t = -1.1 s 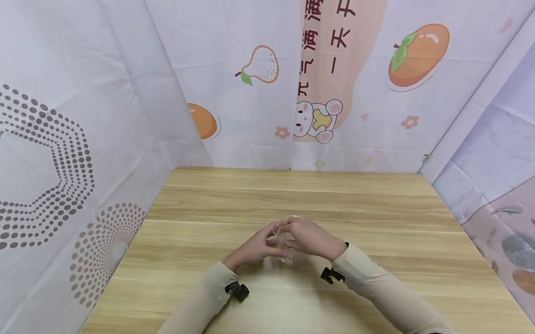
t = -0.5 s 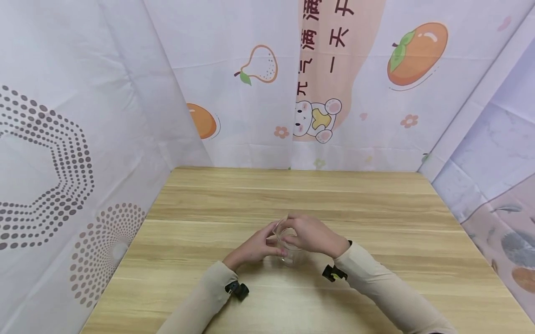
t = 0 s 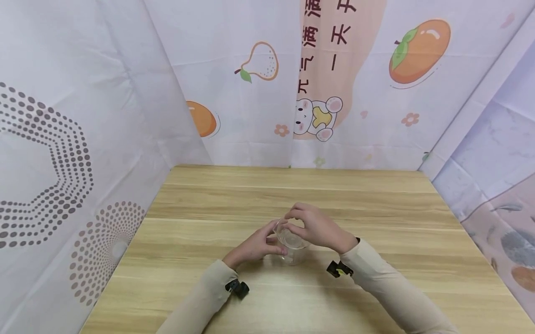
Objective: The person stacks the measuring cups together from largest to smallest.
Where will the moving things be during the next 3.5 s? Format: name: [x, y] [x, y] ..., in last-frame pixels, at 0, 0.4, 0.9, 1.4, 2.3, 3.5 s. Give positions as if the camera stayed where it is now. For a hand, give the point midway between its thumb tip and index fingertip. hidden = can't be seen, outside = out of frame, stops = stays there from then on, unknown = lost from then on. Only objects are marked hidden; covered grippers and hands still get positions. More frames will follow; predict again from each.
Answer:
stack of clear measuring cups: [292, 241] [292, 241] [292, 241] [292, 241] [294, 239] [295, 228]
left hand: [287, 236] [287, 236] [287, 237] [286, 237] [286, 237] [288, 225]
right hand: [283, 226] [288, 220] [293, 219] [299, 227] [299, 239] [299, 226]

